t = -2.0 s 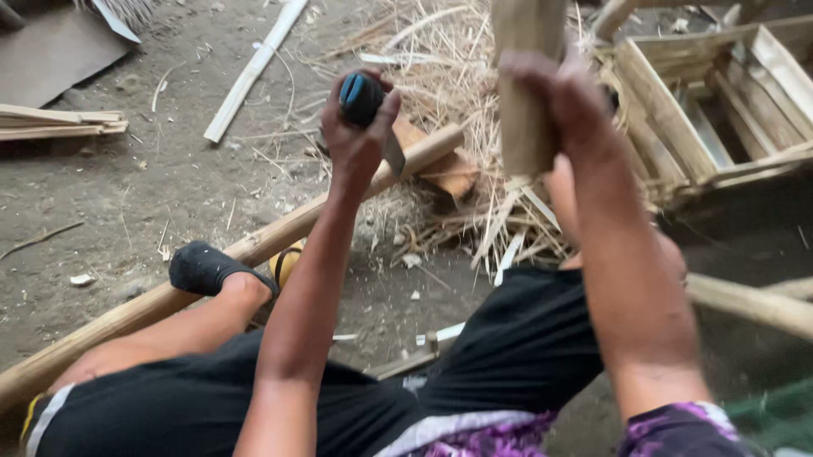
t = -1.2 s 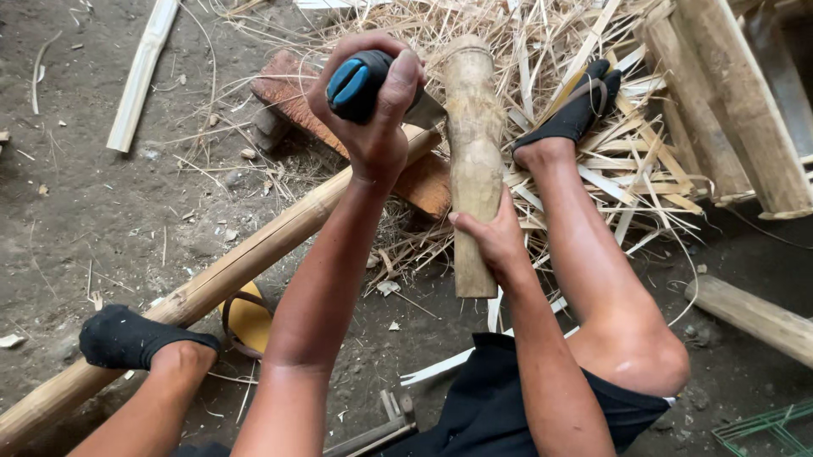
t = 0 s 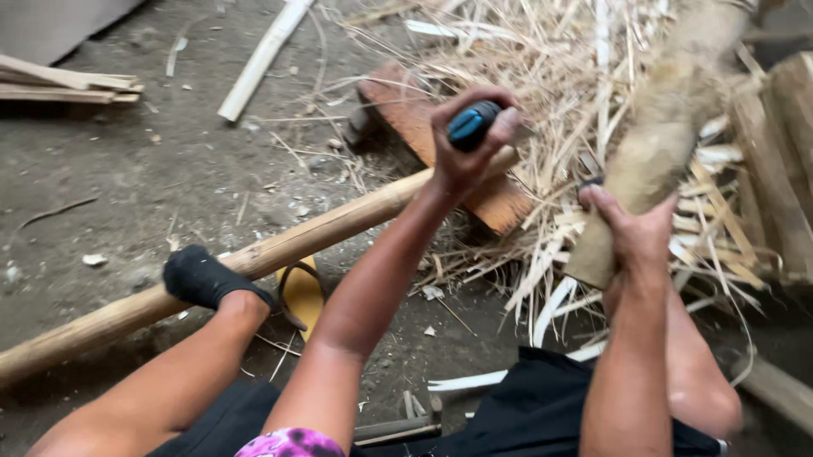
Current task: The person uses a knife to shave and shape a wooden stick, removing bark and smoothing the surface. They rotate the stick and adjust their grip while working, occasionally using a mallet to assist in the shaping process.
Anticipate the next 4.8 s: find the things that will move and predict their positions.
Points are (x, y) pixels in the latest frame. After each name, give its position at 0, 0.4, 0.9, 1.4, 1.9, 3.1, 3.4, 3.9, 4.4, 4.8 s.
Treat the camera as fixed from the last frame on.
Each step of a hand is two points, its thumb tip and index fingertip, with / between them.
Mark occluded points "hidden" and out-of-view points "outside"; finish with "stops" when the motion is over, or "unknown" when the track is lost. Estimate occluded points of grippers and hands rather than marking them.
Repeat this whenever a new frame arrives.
knife with black and blue handle: (475, 132) (495, 134) (488, 140) (406, 98) (316, 161) (556, 114) (559, 133) (429, 149) (370, 173) (416, 134)
wooden club mallet: (661, 137) (538, 183) (486, 206) (450, 206) (648, 136) (493, 183) (495, 204) (761, 135) (745, 144) (499, 209)
left hand: (513, 116)/(514, 102) (530, 131)/(530, 110) (522, 135)/(514, 129) (450, 87)/(440, 92) (277, 110)/(279, 111) (584, 120)/(571, 123) (584, 137)/(577, 132) (449, 129)/(448, 120) (341, 152)/(343, 137) (441, 99)/(438, 101)
right hand: (585, 198)/(648, 175) (527, 235)/(546, 193) (483, 240)/(491, 204) (446, 251)/(474, 200) (515, 201)/(532, 178) (468, 223)/(508, 206) (476, 236)/(514, 213) (636, 172)/(652, 163) (681, 170)/(690, 163) (498, 278)/(509, 246)

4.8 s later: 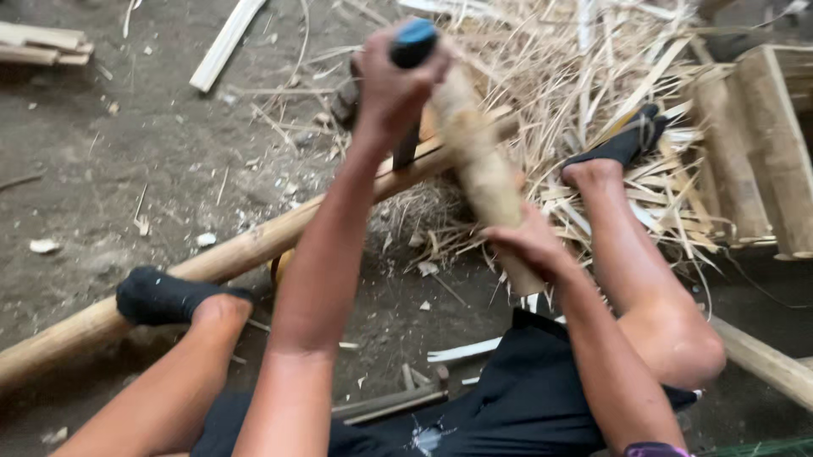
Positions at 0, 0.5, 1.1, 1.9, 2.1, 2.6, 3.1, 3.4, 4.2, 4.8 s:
knife with black and blue handle: (408, 89) (328, 92) (296, 120) (322, 99) (323, 101) (331, 106) (328, 101) (341, 95) (350, 91) (351, 86)
wooden club mallet: (483, 171) (379, 207) (358, 194) (364, 183) (359, 185) (360, 178) (361, 177) (360, 185) (362, 186) (364, 179)
left hand: (435, 51)/(431, 53) (365, 71)/(354, 79) (308, 78)/(305, 78) (354, 78)/(342, 76) (356, 78)/(347, 78) (365, 84)/(353, 83) (363, 81)/(355, 79) (378, 78)/(365, 76) (384, 76)/(369, 75) (388, 74)/(372, 79)
right hand: (484, 237)/(491, 208) (384, 258)/(389, 229) (365, 255)/(389, 218) (356, 256)/(388, 220) (350, 254)/(383, 223) (353, 248)/(382, 214) (359, 251)/(386, 211) (356, 250)/(383, 212) stops

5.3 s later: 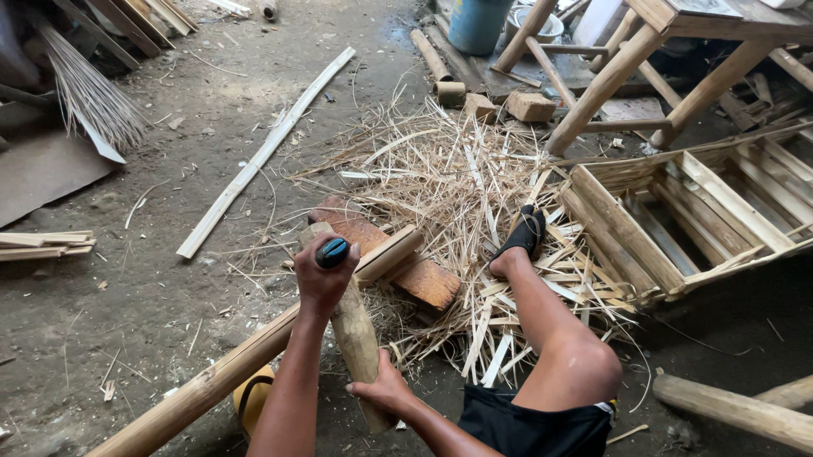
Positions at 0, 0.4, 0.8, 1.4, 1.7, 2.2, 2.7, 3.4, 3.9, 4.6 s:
knife with black and blue handle: (333, 259) (334, 258) (336, 263) (358, 262) (339, 261) (337, 269) (341, 227) (261, 304) (245, 321) (211, 329)
wooden club mallet: (353, 325) (353, 324) (351, 325) (395, 303) (404, 286) (424, 310) (364, 330) (343, 345) (318, 361) (309, 361)
left hand: (358, 246)/(348, 249) (358, 246)/(348, 247) (360, 250)/(354, 252) (384, 249)/(379, 247) (342, 244)/(340, 238) (341, 239)/(341, 235) (367, 223)/(361, 225) (271, 267)/(268, 269) (218, 287)/(227, 285) (214, 292)/(219, 295)
right hand: (350, 389)/(376, 349) (351, 388)/(376, 351) (345, 379)/(378, 346) (378, 353)/(410, 328) (394, 338)/(416, 310) (419, 363)/(433, 332) (374, 365)/(386, 337) (360, 400)/(372, 378) (345, 378)/(352, 371) (334, 425)/(345, 412)

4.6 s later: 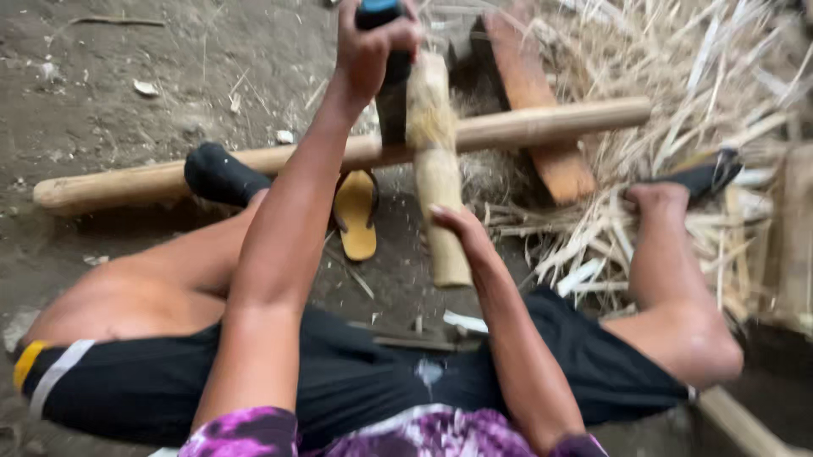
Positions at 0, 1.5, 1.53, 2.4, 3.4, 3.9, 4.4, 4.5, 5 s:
knife with black and blue handle: (393, 76) (404, 110) (407, 92) (372, 74) (343, 78) (249, 99) (231, 130) (248, 111) (216, 124)
wooden club mallet: (436, 165) (417, 209) (423, 204) (545, 167) (461, 166) (615, 139) (611, 157) (510, 167) (574, 143)
left hand: (416, 33)/(416, 40) (446, 89)/(439, 75) (447, 87)/(441, 74) (371, 26)/(373, 25) (312, 19)/(316, 28) (195, 37)/(217, 48) (141, 86)/(160, 89) (205, 58)/(218, 63) (139, 85)/(153, 83)
right hand: (438, 232)/(441, 226) (405, 241)/(418, 228) (414, 240)/(426, 228) (551, 225)/(537, 224) (431, 179)/(429, 178) (495, 185)/(488, 177) (547, 179)/(520, 185) (447, 183)/(434, 191) (470, 190)/(463, 185)

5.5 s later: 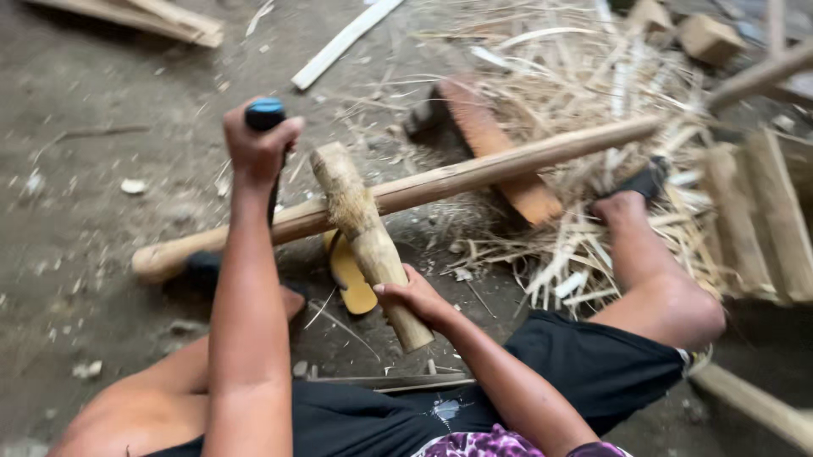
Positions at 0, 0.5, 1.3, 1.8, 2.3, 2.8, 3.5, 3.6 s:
knife with black and blue handle: (271, 165) (379, 157) (385, 151) (280, 180) (309, 179) (297, 185) (298, 185) (259, 187)
wooden club mallet: (366, 241) (432, 217) (457, 219) (546, 181) (467, 222) (431, 242) (397, 240) (490, 197)
long bamboo pole: (406, 193) (502, 172) (514, 186) stops
left hand: (296, 119)/(286, 130) (399, 119)/(394, 122) (401, 107)/(393, 109) (219, 152)/(224, 151) (276, 148)/(275, 142) (249, 156)/(251, 152) (300, 147)/(296, 145) (231, 155)/(231, 156)
right hand: (382, 284)/(390, 268) (420, 269)/(442, 245) (439, 255)/(444, 254) (521, 248)/(514, 239) (445, 282)/(455, 268) (433, 290)/(439, 281) (403, 290)/(404, 290) (482, 249)/(469, 248)

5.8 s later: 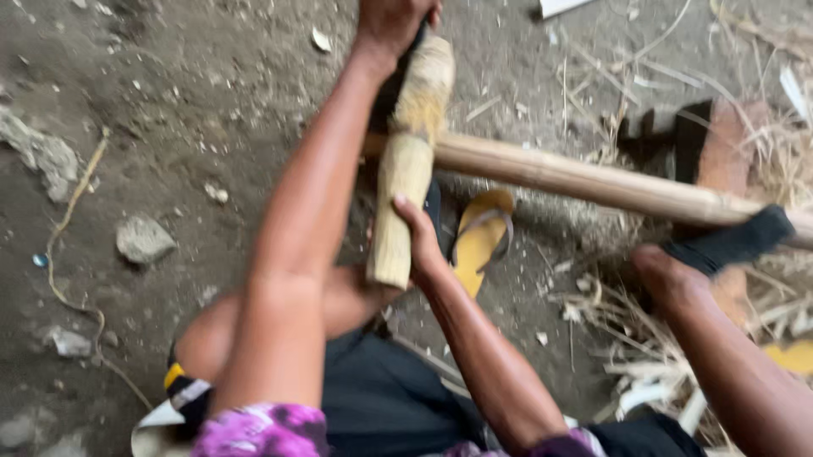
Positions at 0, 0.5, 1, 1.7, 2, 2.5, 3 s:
knife with black and blue handle: hidden hidden hidden (783, 242) (789, 261) (758, 251) (699, 240)
wooden club mallet: (409, 159) (396, 151) (657, 201) (624, 260) stops
long bamboo pole: (642, 193) (642, 193) (642, 193) (642, 193) (715, 156) (559, 118) (520, 113)
right hand: (429, 198)/(408, 205) (411, 197)/(410, 196) (624, 255)/(626, 250) (745, 300)/(709, 274) (743, 287)/(731, 285) (718, 273)/(708, 274) (685, 261)/(680, 253)

